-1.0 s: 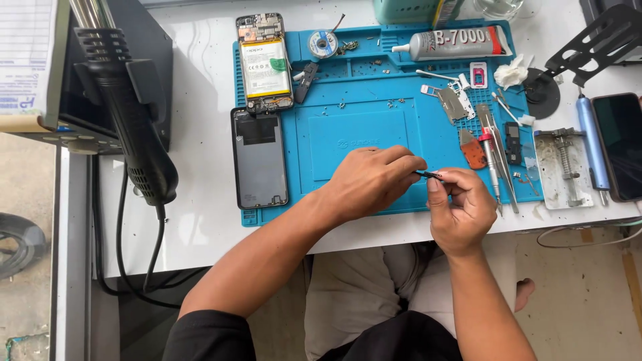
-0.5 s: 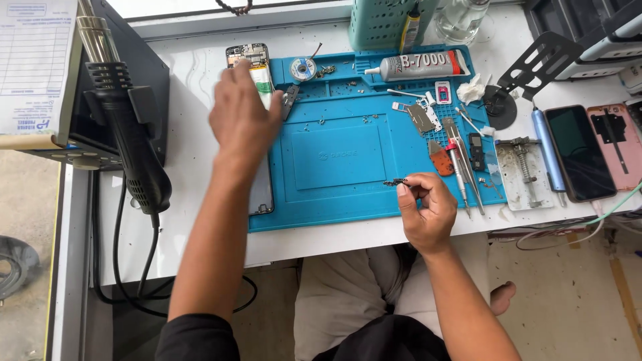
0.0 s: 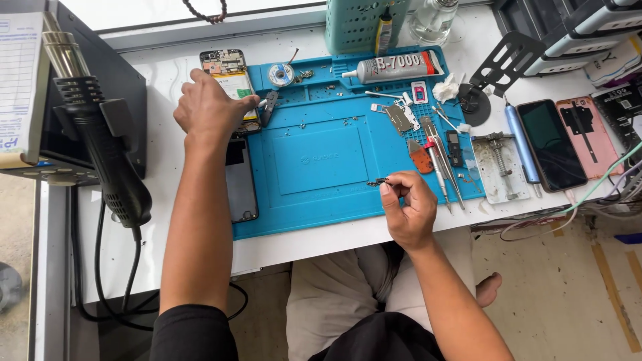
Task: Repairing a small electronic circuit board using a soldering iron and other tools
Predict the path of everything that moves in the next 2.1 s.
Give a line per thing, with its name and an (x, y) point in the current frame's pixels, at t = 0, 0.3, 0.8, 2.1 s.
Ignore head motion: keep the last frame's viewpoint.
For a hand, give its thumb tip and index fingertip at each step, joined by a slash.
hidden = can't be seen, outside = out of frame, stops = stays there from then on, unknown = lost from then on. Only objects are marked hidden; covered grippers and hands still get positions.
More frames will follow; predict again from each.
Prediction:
opened smartphone with exposed battery: (232, 91) (234, 91) (223, 88) (341, 128)
small black circuit board: (379, 182) (381, 182) (381, 179) (391, 171)
left hand: (252, 97)/(201, 82) (255, 96)/(204, 81) (233, 81)/(229, 81) (341, 134)/(345, 123)
right hand: (387, 183)/(389, 182) (390, 183)/(391, 181) (390, 180)/(392, 179) (398, 176)/(403, 174)

